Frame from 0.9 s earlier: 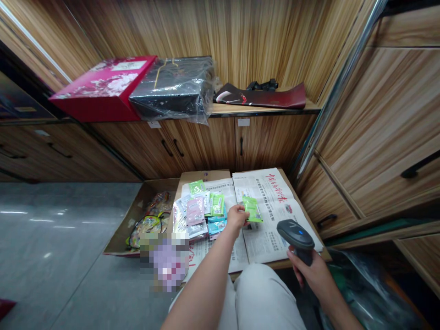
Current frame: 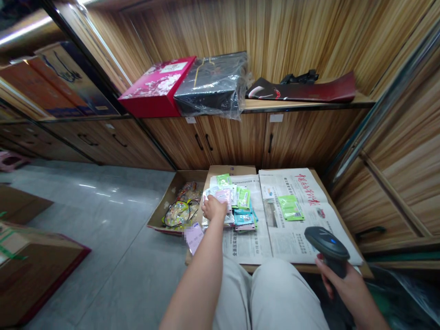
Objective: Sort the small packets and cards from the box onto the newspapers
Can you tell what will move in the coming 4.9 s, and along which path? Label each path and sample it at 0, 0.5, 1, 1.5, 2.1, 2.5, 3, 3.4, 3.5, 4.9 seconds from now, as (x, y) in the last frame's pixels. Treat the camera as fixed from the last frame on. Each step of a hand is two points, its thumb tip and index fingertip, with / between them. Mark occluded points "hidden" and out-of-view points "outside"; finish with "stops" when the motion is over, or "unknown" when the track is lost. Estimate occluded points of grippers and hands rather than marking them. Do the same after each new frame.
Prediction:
black barcode scanner: (329, 248) (313, 235) (317, 238) (318, 243) (324, 242) (345, 246) (332, 247) (338, 248) (342, 252) (322, 259)
pink packet: (223, 198) (227, 199) (274, 206) (277, 208) (283, 206) (293, 202) stops
silver-white packet: hidden hidden (231, 192) (231, 192) (231, 192) (231, 192) (231, 192) (229, 192) (230, 193) (284, 215)
left hand: (225, 203)/(214, 199) (228, 204)/(221, 202) (272, 211)/(266, 208) (275, 215)/(267, 210) (279, 210)/(272, 208) (286, 206)/(286, 204) (224, 196)/(225, 193) (233, 199)/(222, 196) (229, 199)/(223, 197) (279, 212)/(275, 213)
right hand: (315, 258)/(319, 261) (304, 245)/(309, 247) (307, 248)/(314, 251) (310, 254)/(314, 258) (314, 251)/(318, 257) (332, 253)/(335, 258) (319, 258)/(322, 262) (325, 259)/(330, 262) (329, 263)/(334, 265) (315, 271)/(320, 275)

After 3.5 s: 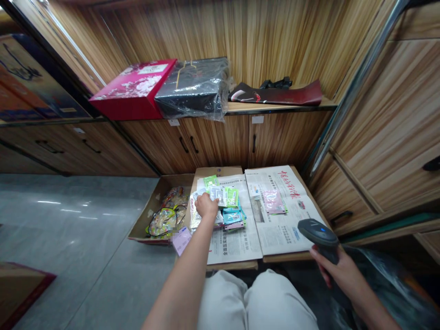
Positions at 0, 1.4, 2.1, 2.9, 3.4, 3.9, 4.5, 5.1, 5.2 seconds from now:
black barcode scanner: (320, 237) (305, 246) (322, 243) (303, 244) (303, 242) (304, 239) (303, 238) (309, 241) (308, 241)
silver-white packet: (217, 194) (270, 210) (284, 199) (291, 205) stops
green packet: hidden (222, 195) (222, 195) (219, 197) (246, 190) (260, 201) (259, 199) (266, 196) (266, 196)
left hand: (217, 200)/(211, 199) (265, 209)/(262, 209) (281, 205)/(280, 201) (224, 202)/(211, 198) (243, 196)/(239, 196) (260, 210)/(253, 207) (260, 208)/(253, 206) (254, 201)/(255, 202) (245, 198)/(243, 195)
right hand: (310, 248)/(314, 250) (299, 259)/(304, 262) (314, 254)/(319, 259) (296, 256)/(299, 258) (294, 253)/(300, 256) (296, 251)/(302, 254) (295, 249)/(300, 253) (300, 253)/(305, 258) (299, 253)/(303, 258)

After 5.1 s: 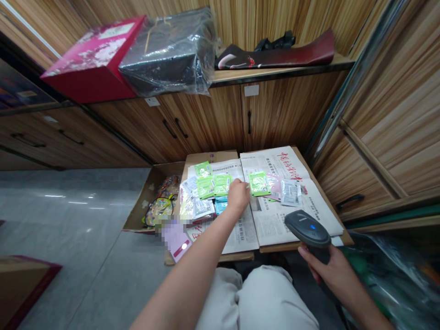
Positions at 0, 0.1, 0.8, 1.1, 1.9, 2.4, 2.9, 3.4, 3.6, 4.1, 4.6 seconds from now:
black barcode scanner: (309, 233) (308, 233) (304, 233) (299, 232) (299, 233) (319, 232) (325, 234) (310, 236) (307, 235) (304, 230) (307, 229)
green packet: (221, 184) (221, 184) (223, 182) (239, 184) (250, 189) (273, 182) (283, 177) stops
green packet: (206, 187) (206, 187) (206, 187) (206, 187) (206, 187) (206, 187) (206, 187) (206, 187) (208, 187) (222, 180) (259, 191)
left hand: (248, 189)/(249, 189) (237, 186)/(235, 182) (222, 187)/(217, 186) (242, 193)/(234, 190) (251, 201)/(245, 195) (271, 184)/(265, 183) (259, 184)/(262, 183) (205, 186)/(198, 184) (213, 190)/(197, 183) (223, 185)/(219, 183) (259, 198)/(255, 193)
right hand: (298, 247)/(305, 252) (297, 248)/(302, 252) (293, 248)/(300, 251) (290, 248)/(297, 251) (289, 247)/(295, 252) (308, 245)/(313, 249) (313, 247)/(320, 256) (298, 252)/(301, 252) (295, 249)/(299, 250) (293, 245)/(299, 247) (296, 244)/(304, 248)

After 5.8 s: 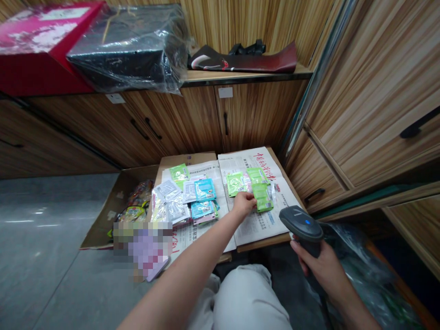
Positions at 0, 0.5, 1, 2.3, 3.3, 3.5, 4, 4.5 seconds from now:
black barcode scanner: (302, 228) (294, 233) (286, 232) (278, 232) (294, 231) (290, 232) (285, 232) (285, 232)
blue packet: (205, 189) (205, 189) (207, 190) (233, 188) (255, 201) stops
left hand: (262, 201)/(259, 203) (204, 190)/(207, 188) (211, 195)/(196, 184) (235, 197)/(226, 197) (229, 194)/(233, 193) (205, 191)/(207, 189) (198, 195)/(185, 193) (197, 194)/(186, 189)
right hand: (290, 241)/(295, 243) (282, 246)/(287, 249) (274, 246)/(280, 249) (266, 247)/(273, 251) (281, 245)/(286, 248) (278, 247)/(282, 249) (273, 247)/(277, 248) (272, 247)/(277, 248)

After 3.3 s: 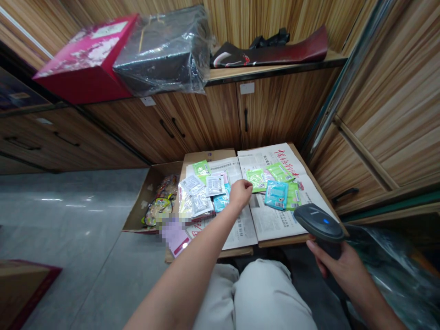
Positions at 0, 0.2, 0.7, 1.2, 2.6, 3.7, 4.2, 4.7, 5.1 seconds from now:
black barcode scanner: (320, 228) (317, 229) (311, 228) (311, 228) (310, 230) (318, 235) (309, 234) stops
silver-white packet: (215, 184) (215, 184) (215, 184) (215, 184) (250, 177) (265, 172) stops
silver-white packet: (192, 185) (192, 185) (192, 185) (192, 185) (192, 185) (192, 185) (192, 184) (190, 177) (239, 182)
left hand: (250, 188)/(253, 187) (226, 185)/(227, 183) (219, 188)/(207, 185) (218, 187)/(208, 182) (246, 180)/(243, 175) (207, 181)/(210, 178) (197, 189)/(179, 188) (195, 176)/(192, 176) (235, 183)/(234, 182)
right hand: (306, 241)/(311, 244) (303, 242)/(307, 245) (297, 242)/(301, 244) (297, 242)/(301, 243) (298, 246)/(309, 256) (304, 255)/(317, 267) (298, 253)/(313, 269) (297, 252)/(310, 264) (295, 250)/(307, 260)

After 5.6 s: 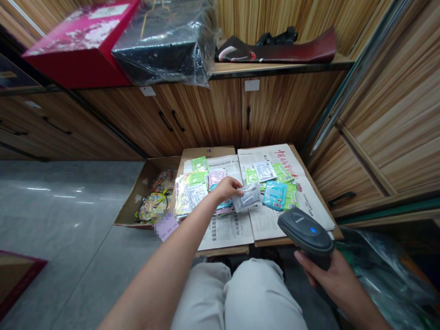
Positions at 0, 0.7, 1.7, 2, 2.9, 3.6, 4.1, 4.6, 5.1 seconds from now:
black barcode scanner: (307, 235) (313, 234) (321, 239) (319, 239) hidden (306, 253) (321, 241) (326, 242) (318, 243)
silver-white packet: (247, 197) (248, 194) (264, 200) stops
silver-white packet: (197, 195) (197, 195) (197, 195) (199, 201) (249, 200) (251, 205) (265, 186) (273, 184) (273, 184)
left hand: (245, 196)/(244, 194) (249, 193)/(245, 191) (202, 188)/(196, 184) (202, 195)/(181, 185) (251, 187)/(248, 189) (257, 192)/(249, 195) (259, 179)/(253, 179) (251, 178)/(253, 177) (207, 183)/(192, 180)
right hand: (294, 251)/(302, 259) (299, 249)/(307, 257) (305, 255)/(316, 270) (302, 255)/(318, 274) unknown

